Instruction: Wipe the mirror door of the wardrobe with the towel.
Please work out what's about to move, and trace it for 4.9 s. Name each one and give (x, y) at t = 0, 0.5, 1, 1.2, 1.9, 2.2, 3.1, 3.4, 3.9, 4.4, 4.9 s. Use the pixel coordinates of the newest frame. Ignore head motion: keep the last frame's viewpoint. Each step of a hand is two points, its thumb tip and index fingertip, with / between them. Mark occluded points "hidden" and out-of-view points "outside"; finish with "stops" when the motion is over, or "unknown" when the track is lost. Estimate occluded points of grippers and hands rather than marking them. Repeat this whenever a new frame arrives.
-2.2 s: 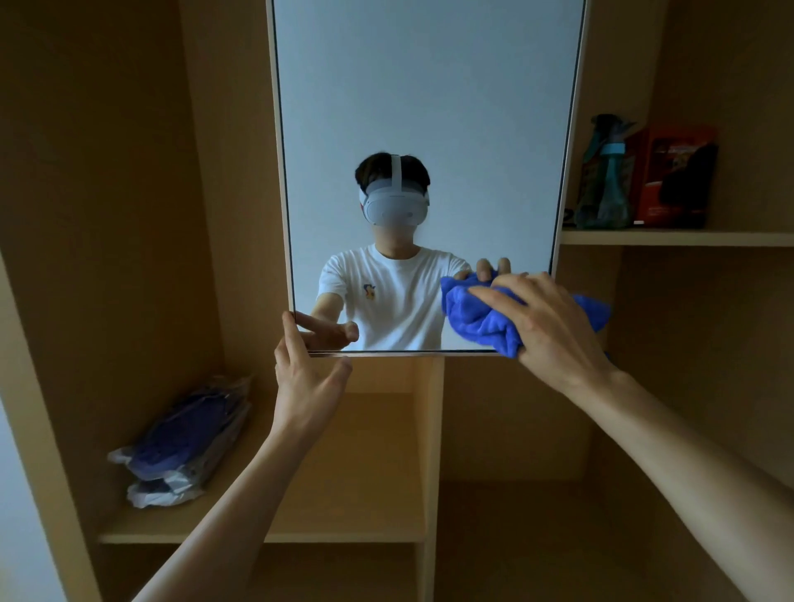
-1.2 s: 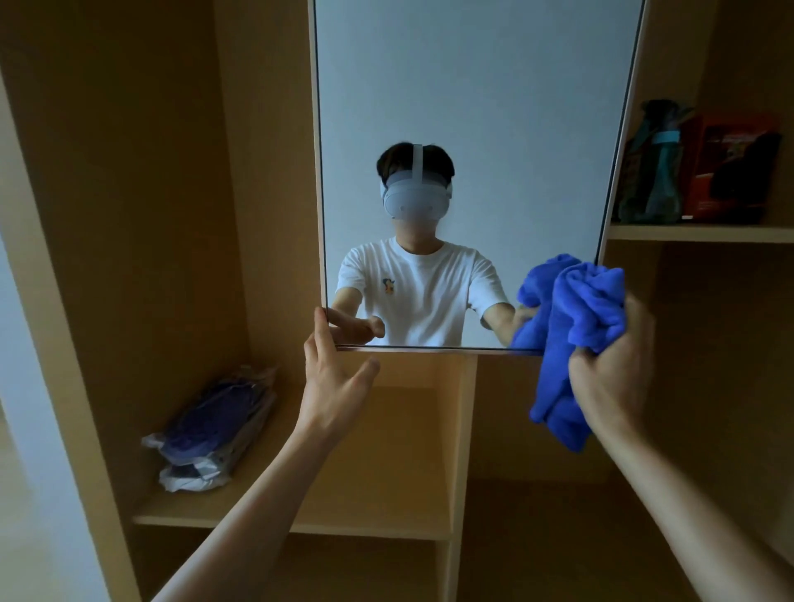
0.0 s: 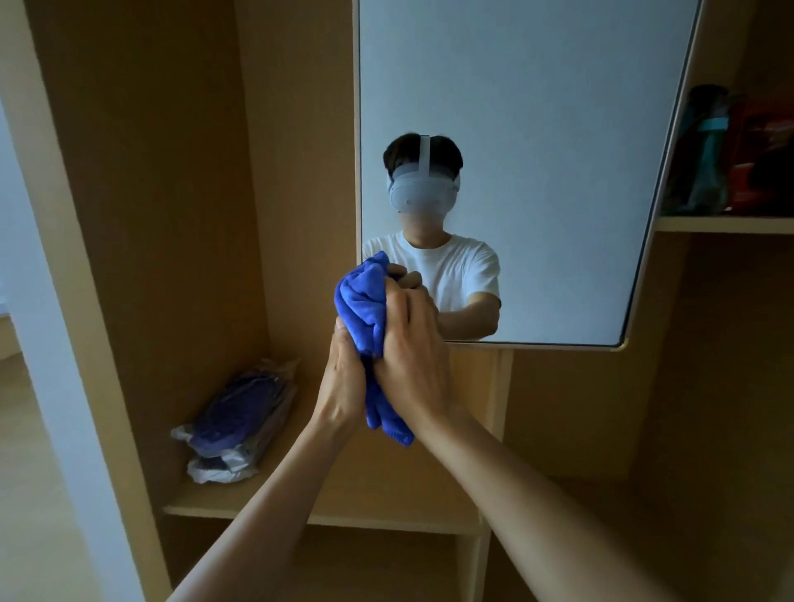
blue towel: (370, 333) (520, 338) (621, 336) (588, 337) (381, 335) (381, 332) outside outside outside outside outside
right hand: (379, 333)/(385, 285) (517, 327)/(532, 295) (613, 312)/(632, 297) (577, 308)/(594, 305) (384, 341)/(395, 293) (366, 320)/(380, 290) outside outside outside outside outside

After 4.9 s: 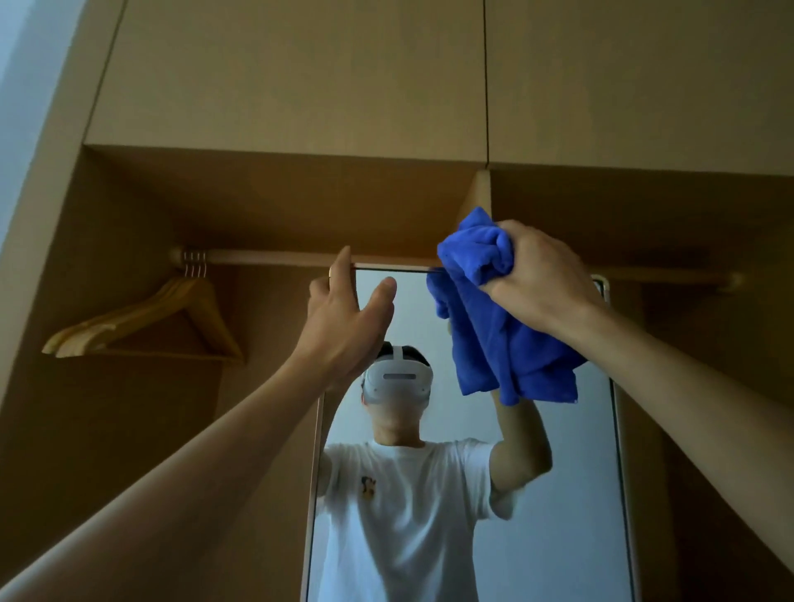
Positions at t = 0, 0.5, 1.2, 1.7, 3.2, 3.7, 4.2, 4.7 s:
blue towel: (509, 317) (507, 295) (546, 284) (636, 267) (537, 267) (400, 267) (607, 275) (536, 277)
left hand: (389, 277)/(348, 245) (421, 272)/(395, 254) (428, 258)/(397, 243) (418, 257)/(395, 241) (364, 273)/(337, 226) (353, 271)/(333, 226) (359, 274)/(333, 226) (359, 283)/(335, 231)
right hand: (479, 276)/(482, 253) (483, 255)/(487, 236) (517, 235)/(521, 214) (597, 231)/(618, 223) (495, 228)/(505, 232) (367, 219)/(378, 219) (566, 240)/(578, 242) (499, 234)/(506, 239)

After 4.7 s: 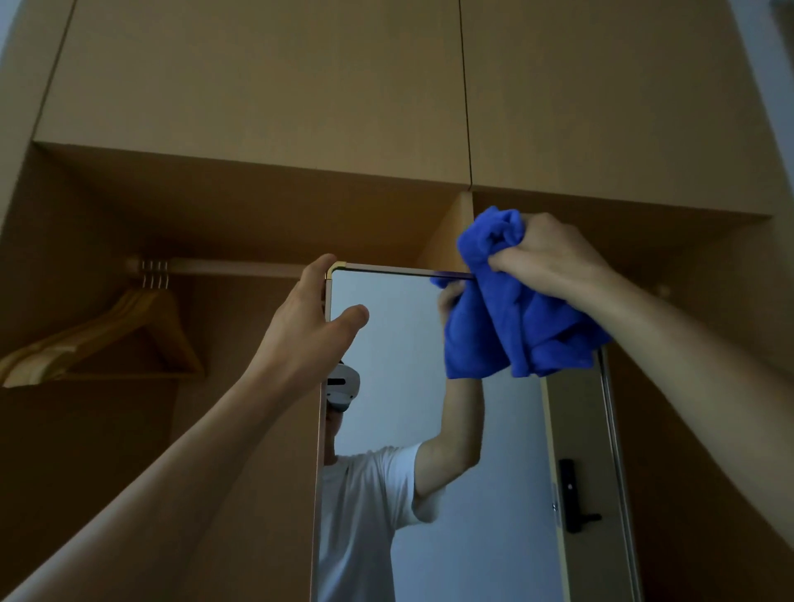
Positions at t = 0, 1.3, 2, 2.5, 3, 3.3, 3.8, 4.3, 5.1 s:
blue towel: (526, 298) (348, 335) (328, 455) (328, 527) outside (319, 586) outside outside outside
left hand: (364, 304)/(335, 251) (348, 451)/(340, 371) outside/(322, 548) outside outside outside outside outside outside
right hand: (491, 257)/(499, 262) (307, 319)/(297, 300) (321, 452)/(296, 429) (330, 526)/(304, 507) outside (323, 597)/(296, 558) outside outside outside

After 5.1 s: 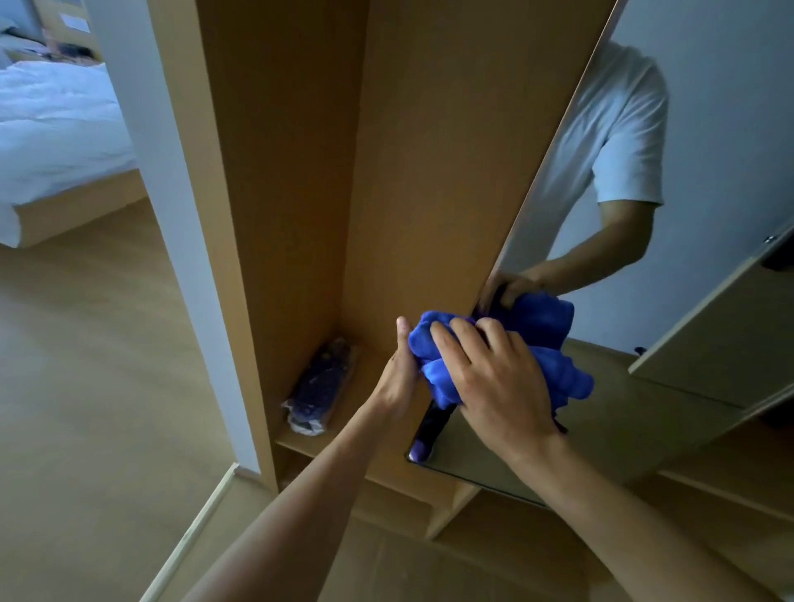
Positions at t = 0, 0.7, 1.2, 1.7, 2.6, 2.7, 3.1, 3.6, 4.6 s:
blue towel: (490, 362) (481, 365) (462, 425) (469, 409) (457, 451) (451, 459) (441, 470) (441, 482) (409, 533)
left hand: (400, 317)/(453, 342) (401, 322)/(449, 348) (401, 322)/(447, 365) (405, 337)/(440, 373) (416, 360)/(439, 386) (420, 363)/(438, 386) (422, 376)/(435, 386) (415, 400)/(428, 412) (413, 444)/(419, 423)
right hand: (457, 375)/(445, 325) (463, 366)/(447, 320) (431, 418)/(424, 388) (441, 397)/(436, 365) (421, 444)/(416, 412) (423, 459)/(411, 423) (415, 479)/(405, 438) (412, 489)/(406, 448) (414, 511)/(419, 486)

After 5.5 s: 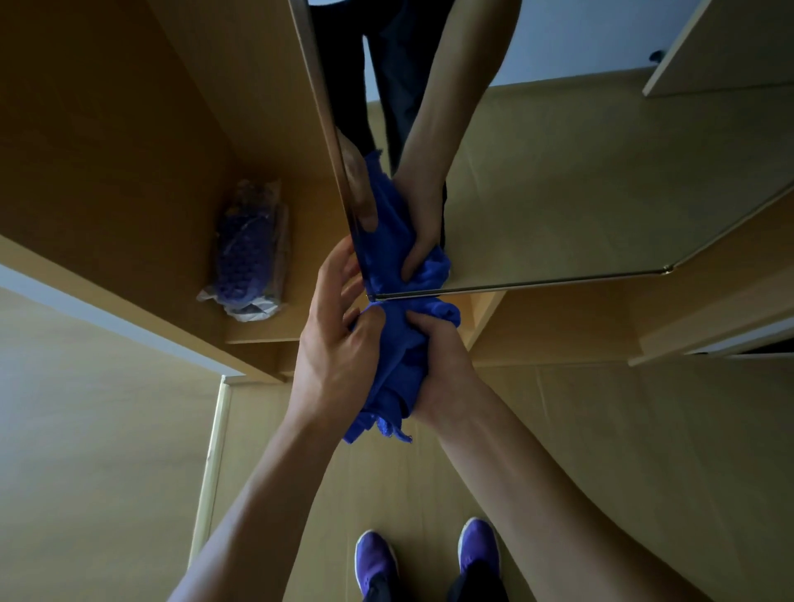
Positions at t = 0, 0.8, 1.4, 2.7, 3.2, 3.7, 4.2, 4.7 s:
blue towel: (397, 360) (430, 356) (537, 345) (567, 343) (650, 336) (655, 342) (770, 300) (762, 306)
left hand: (370, 309)/(363, 233) (405, 307)/(374, 228) (426, 308)/(361, 236) (517, 283)/(520, 283) (508, 285)/(522, 279) (575, 284)/(591, 278) (576, 284)/(572, 282) (597, 286)/(595, 290)
right hand: (402, 314)/(372, 318) (439, 312)/(416, 319) (567, 304)/(535, 303) (587, 303)/(562, 305) (675, 295)/(641, 300) (669, 299)/(656, 300) (778, 241)/outside (757, 249)/outside

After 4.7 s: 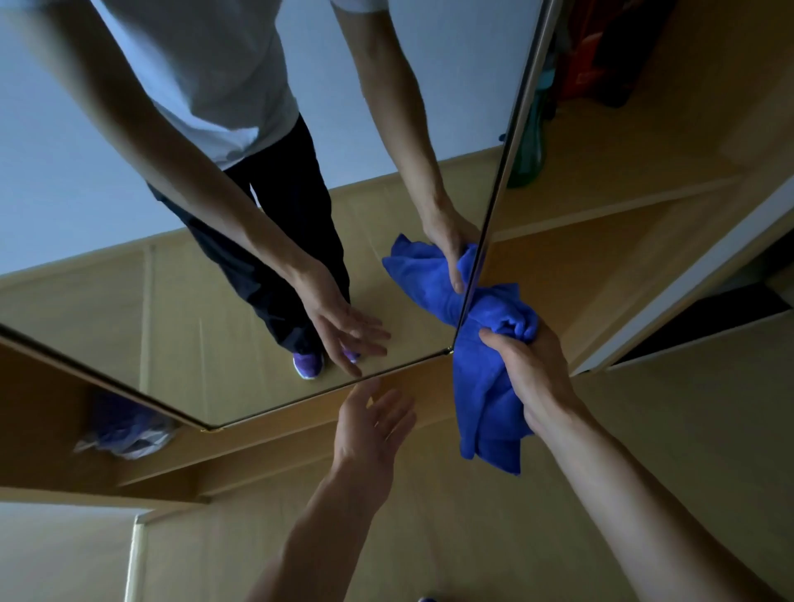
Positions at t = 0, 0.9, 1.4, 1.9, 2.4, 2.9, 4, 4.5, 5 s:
blue towel: (490, 372) (510, 353) (520, 352) (528, 314) (552, 258) (541, 259) (653, 140) (591, 240) outside
left hand: (378, 381)/(384, 381) (469, 291)/(479, 255) (553, 179)/(574, 158) (545, 86)/(527, 86) outside outside outside unknown
right hand: (481, 329)/(499, 336) (491, 317)/(504, 317) (499, 289)/(505, 282) (512, 280)/(533, 273) (529, 198)/(534, 198) (514, 186)/(542, 191) (627, 8)/(656, 8) (566, 155)/(589, 166) outside

